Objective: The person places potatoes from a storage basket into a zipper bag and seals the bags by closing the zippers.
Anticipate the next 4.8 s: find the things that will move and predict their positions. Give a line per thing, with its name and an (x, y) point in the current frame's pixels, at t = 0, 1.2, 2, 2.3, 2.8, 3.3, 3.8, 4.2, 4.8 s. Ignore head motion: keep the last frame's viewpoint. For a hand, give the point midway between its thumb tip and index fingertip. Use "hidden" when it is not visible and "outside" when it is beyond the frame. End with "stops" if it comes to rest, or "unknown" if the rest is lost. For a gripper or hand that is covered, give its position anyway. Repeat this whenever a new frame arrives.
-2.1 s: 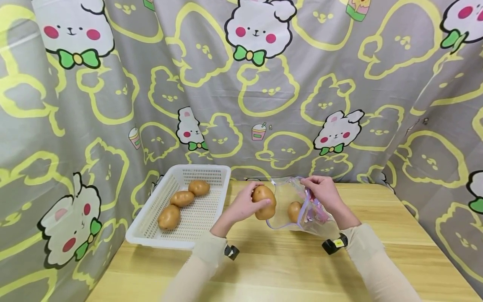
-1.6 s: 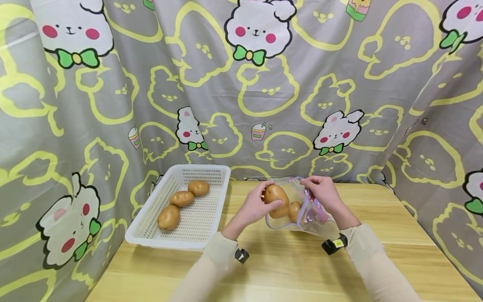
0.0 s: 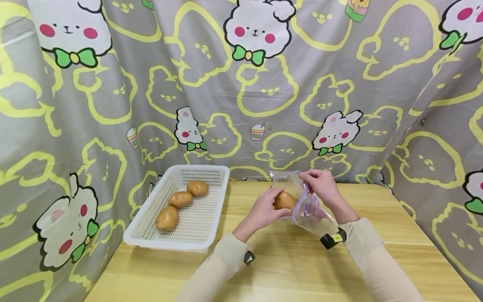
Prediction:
left hand: (289, 200) (293, 200) (287, 196) (269, 183) (225, 179) (197, 198) (183, 209) (177, 213) (174, 215)

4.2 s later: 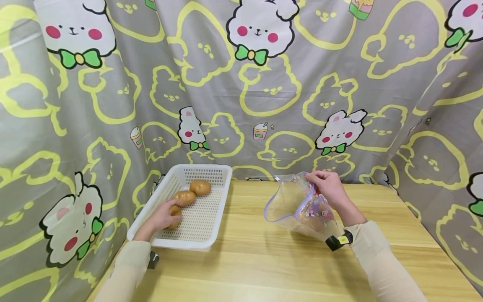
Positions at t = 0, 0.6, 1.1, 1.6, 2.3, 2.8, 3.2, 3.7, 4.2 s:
large brown potato: (173, 217) (176, 217) (177, 220) (177, 221) (183, 210) (193, 202) (210, 196) (235, 197) (259, 198)
left hand: (180, 212) (177, 214) (181, 215) (180, 217) (186, 205) (196, 196) (212, 191) (238, 193) (263, 193)

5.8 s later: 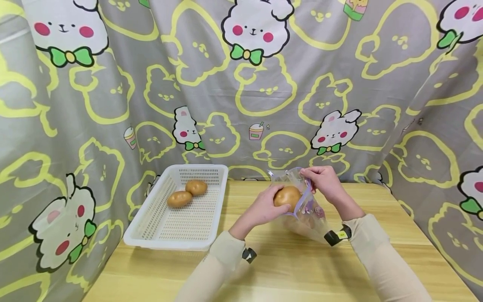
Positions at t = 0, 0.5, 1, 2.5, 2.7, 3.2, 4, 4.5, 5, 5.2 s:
large brown potato: (288, 200) (289, 204) (283, 215) stops
oval brown potato: (180, 200) (180, 200) (180, 200) (180, 200) (180, 200) (180, 198) (184, 202) (188, 202) (199, 185) (203, 180)
left hand: (290, 196) (293, 198) (286, 196) (199, 184) (194, 187) (186, 197) (189, 201) (194, 200) (205, 185) (209, 180)

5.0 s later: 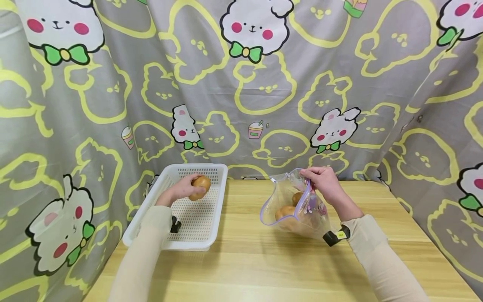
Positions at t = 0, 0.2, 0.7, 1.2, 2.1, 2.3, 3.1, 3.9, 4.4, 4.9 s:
oval brown potato: (199, 185) (203, 180) (217, 180) (242, 185) (270, 197) (274, 199) (278, 200) (283, 199) (284, 196) (291, 194)
left hand: (205, 184) (208, 180) (220, 178) (246, 183) (276, 196) (280, 197) (278, 197) (288, 198) (286, 194) (290, 192)

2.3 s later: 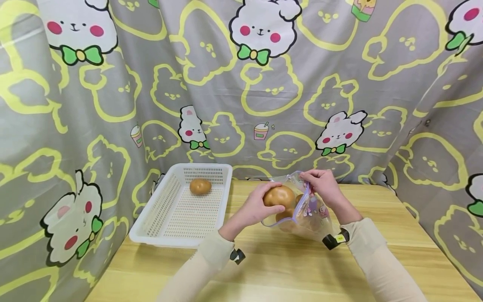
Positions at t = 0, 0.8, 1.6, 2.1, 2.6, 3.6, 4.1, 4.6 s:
oval brown potato: (279, 199) (283, 201) (287, 199) (289, 197) (296, 195) (298, 201) stops
left hand: (284, 197) (283, 198) (292, 198) (291, 195) (295, 193) (248, 170) (222, 174) (209, 184)

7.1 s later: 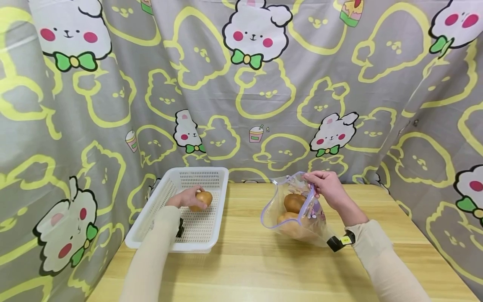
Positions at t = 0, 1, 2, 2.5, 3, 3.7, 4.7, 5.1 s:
brown potato: (201, 200) (218, 177) (261, 194) (280, 199) (288, 203) (285, 201) (289, 198) hidden
left hand: (205, 201) (221, 172) (265, 191) (280, 198) (289, 201) (285, 198) (293, 218) (271, 198)

